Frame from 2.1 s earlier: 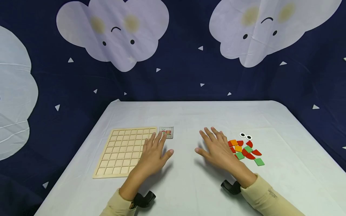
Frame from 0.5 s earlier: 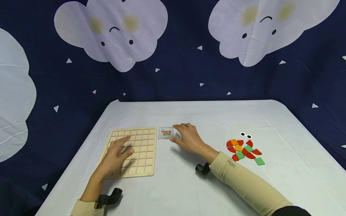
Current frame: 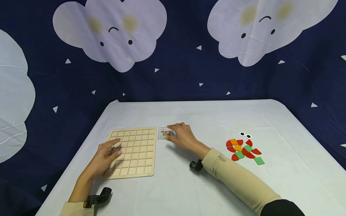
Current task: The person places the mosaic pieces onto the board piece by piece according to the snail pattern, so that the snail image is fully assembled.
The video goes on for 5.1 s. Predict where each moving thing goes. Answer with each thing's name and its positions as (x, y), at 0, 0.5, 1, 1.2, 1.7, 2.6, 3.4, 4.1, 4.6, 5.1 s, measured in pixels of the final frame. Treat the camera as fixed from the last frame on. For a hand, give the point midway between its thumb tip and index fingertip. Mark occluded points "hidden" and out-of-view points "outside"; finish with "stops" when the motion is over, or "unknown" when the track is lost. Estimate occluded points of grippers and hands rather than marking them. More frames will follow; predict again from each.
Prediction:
wooden grid board: (127, 152) (127, 152) (127, 152) (127, 152) (127, 152) (139, 152) (166, 152) (182, 151) (189, 149) (191, 149)
snail pattern card: (165, 133) (165, 133) (165, 133) (165, 133) (165, 133) (179, 133) (200, 133) (214, 131) (219, 130) (220, 130)
left hand: (121, 145) (113, 148) (108, 151) (107, 151) (105, 152) (115, 154) (143, 153) (158, 150) (165, 148) (167, 148)
right hand: (167, 132) (165, 132) (167, 132) (167, 132) (168, 133) (181, 135) (204, 133) (217, 132) (223, 131) (224, 130)

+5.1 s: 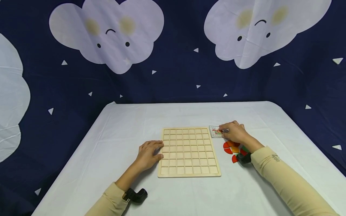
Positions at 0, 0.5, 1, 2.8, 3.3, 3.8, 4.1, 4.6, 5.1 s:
red quarter-circle tile: (247, 157) (247, 157) (247, 157) (248, 161) (248, 161) (248, 160) (244, 155) (214, 143) (200, 140)
right hand: (221, 132) (230, 129) (246, 137) (246, 162) (249, 161) (247, 161) (243, 156) (213, 144) (200, 141)

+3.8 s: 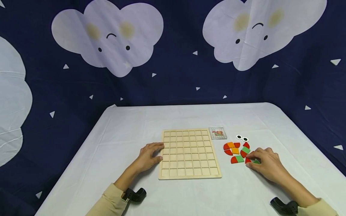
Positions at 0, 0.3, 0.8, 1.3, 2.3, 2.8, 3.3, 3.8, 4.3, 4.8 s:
red quarter-circle tile: (248, 161) (244, 156) (214, 144) (200, 141) stops
right hand: (248, 162) (243, 157) (213, 145) (200, 143) (204, 140) (228, 141) (251, 150) (255, 153) (252, 155) (252, 154)

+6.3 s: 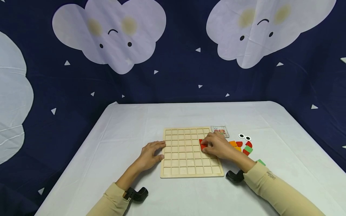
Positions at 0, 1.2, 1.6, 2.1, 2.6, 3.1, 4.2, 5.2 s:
orange square tile: (238, 150) (238, 150) (238, 150) (237, 149) (238, 149) (238, 148) (210, 143) (195, 142)
right hand: (203, 148) (220, 142) (233, 142) (239, 150) (239, 151) (239, 150) (211, 144) (195, 143)

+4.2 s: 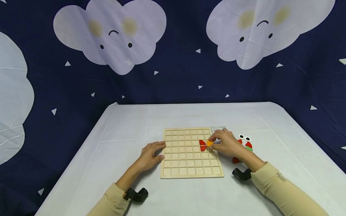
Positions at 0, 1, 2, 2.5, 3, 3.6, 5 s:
orange square tile: (210, 144) (195, 143) stops
orange square tile: (233, 144) (233, 144) (233, 143) (232, 143) (234, 144) (232, 142) (197, 148)
right hand: (211, 145) (195, 144) (228, 140) (233, 143) (235, 145) (234, 143) (197, 149)

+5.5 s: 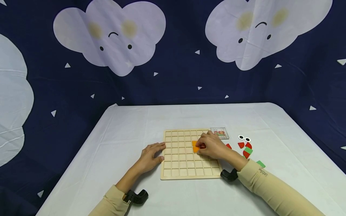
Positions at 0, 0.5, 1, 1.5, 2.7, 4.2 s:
red quarter-circle tile: (236, 161) (236, 161) (236, 161) (235, 161) (232, 158) (189, 143)
right hand: (197, 151) (205, 145) (226, 146) (236, 160) (234, 159) (190, 143)

